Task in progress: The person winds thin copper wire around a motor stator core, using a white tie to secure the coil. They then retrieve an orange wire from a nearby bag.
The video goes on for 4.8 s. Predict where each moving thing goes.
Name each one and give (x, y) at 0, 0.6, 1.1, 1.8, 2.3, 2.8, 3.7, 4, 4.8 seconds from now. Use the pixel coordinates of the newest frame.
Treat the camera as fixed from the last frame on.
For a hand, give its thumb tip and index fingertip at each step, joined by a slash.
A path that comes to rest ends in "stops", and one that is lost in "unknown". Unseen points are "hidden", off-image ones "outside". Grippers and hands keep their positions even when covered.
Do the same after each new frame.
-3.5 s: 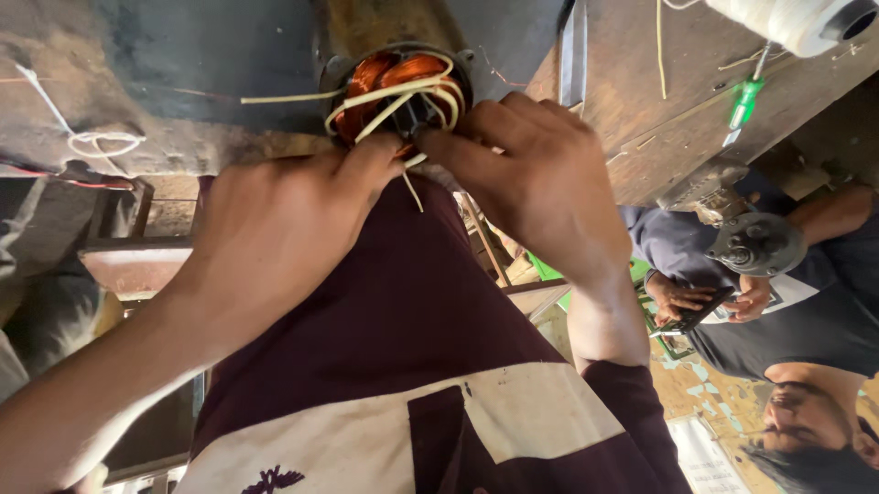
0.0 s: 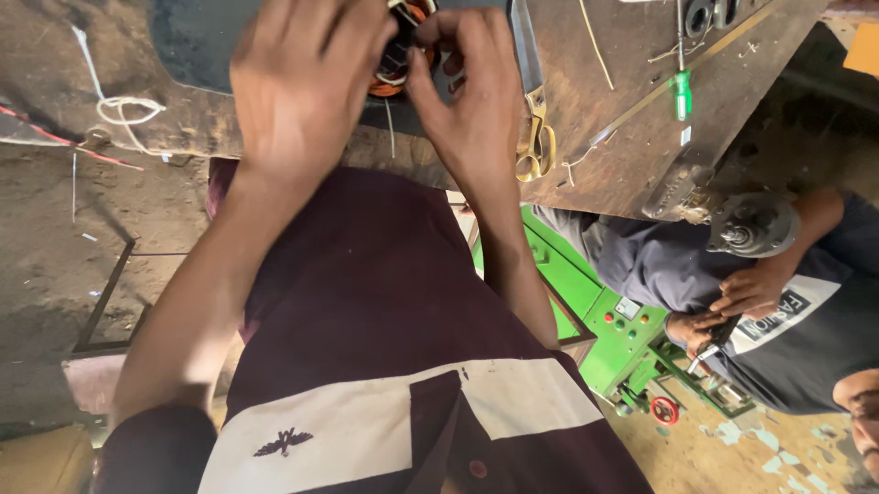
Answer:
motor stator with copper coils: (401, 44) (376, 21) (381, 28) (393, 26) (405, 31) (405, 27) (383, 23) (390, 28) (379, 32)
left hand: (396, 39)/(389, 2) (362, 78)/(347, 55) (350, 43)/(327, 11) (365, 49)/(361, 18) (380, 58)/(374, 34) (350, 70)/outside (338, 43)/(377, 2) (356, 47)/(369, 4) (354, 135)/(362, 103)
right hand: (413, 54)/(426, 25) (392, 34)/outside (414, 4)/outside outside outside (421, 25)/outside (413, 47)/(419, 12) (385, 79)/(391, 48) (386, 173)/(406, 132)

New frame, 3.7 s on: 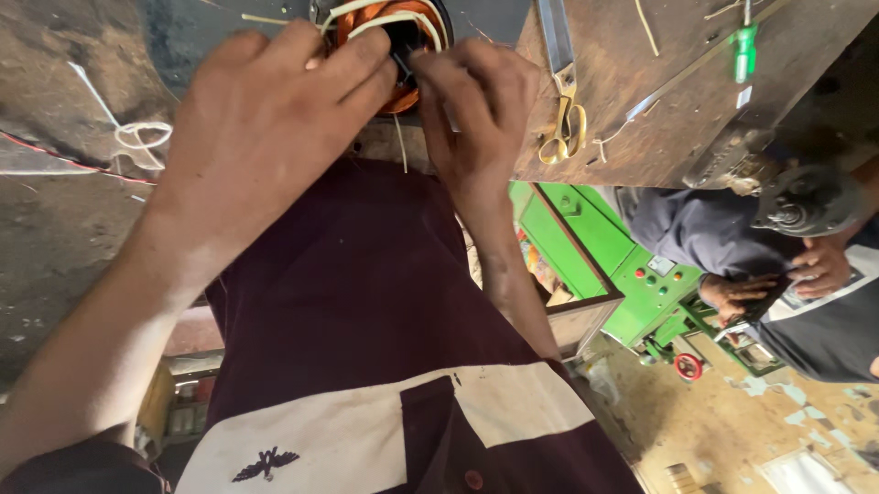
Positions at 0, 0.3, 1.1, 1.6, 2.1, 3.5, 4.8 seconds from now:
left hand: (341, 105)/(377, 60) (358, 105)/(369, 60) (365, 177)/(370, 150) (371, 181)/(398, 163) (381, 179)/(413, 151) outside outside/(562, 484)
right hand: (421, 76)/(424, 50) (393, 112)/(396, 87) (401, 195)/(419, 152) (440, 248)/(446, 249) (697, 283)/(721, 263) outside (586, 426)/(591, 403)

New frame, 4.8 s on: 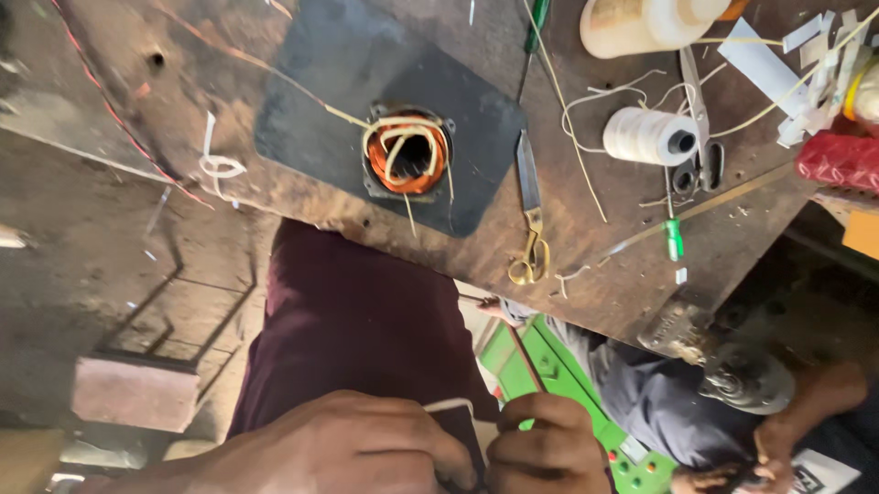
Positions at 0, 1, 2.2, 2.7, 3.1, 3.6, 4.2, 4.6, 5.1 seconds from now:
left hand: outside/(440, 493) (285, 112)/(283, 105) outside outside outside outside outside outside outside
right hand: (487, 485)/(497, 465) (551, 275)/(562, 267) (364, 377)/(354, 370) (44, 481)/(26, 477) outside outside outside outside outside

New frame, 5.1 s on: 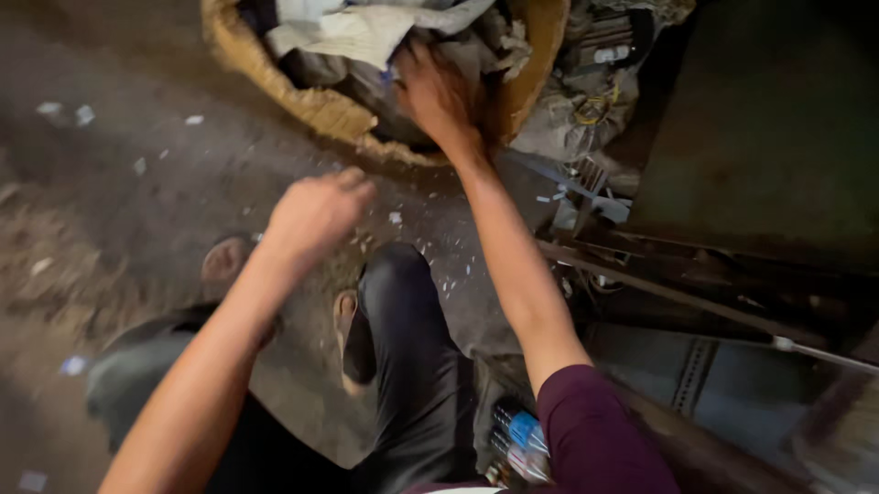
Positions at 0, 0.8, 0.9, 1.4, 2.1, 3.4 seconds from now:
translucent white plastic bag: (446, 75) (418, 141) (417, 138) (374, 158) (396, 168) (402, 151)
orange wire: hidden hidden hidden (379, 153) (379, 153) (480, 308)
left hand: (356, 210)/(364, 196) (364, 148)/(372, 125) (355, 154)/(377, 139) (326, 208)/(327, 204) (332, 205)/(349, 185) (397, 185)/(405, 169)
right hand: (389, 74)/(391, 42) (397, 213)/(421, 202) (398, 208)/(420, 198) (418, 172)/(421, 167) (435, 222)/(431, 222) (580, 428)/(581, 407)

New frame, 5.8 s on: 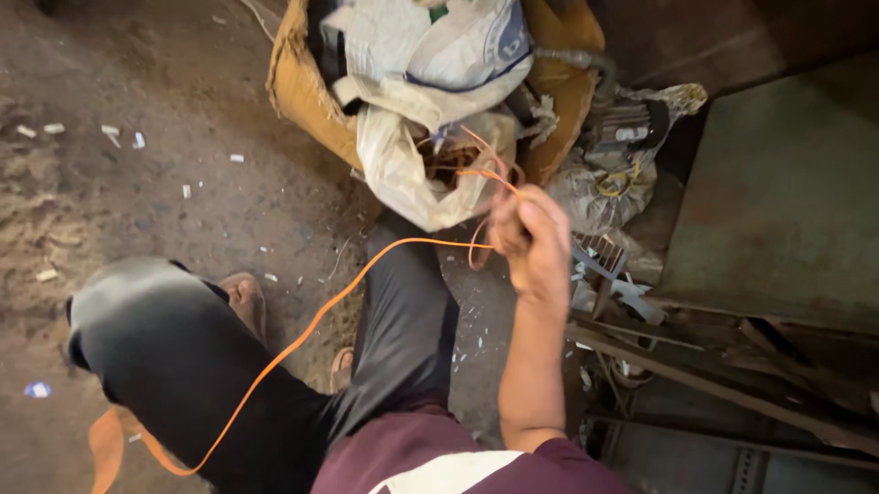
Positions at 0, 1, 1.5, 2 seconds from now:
orange wire: (391, 247) (474, 173) (450, 157) (450, 170)
right hand: (526, 199)/(509, 209) (514, 187)/(495, 178) (510, 152)/(547, 116) (507, 163)/(507, 131)

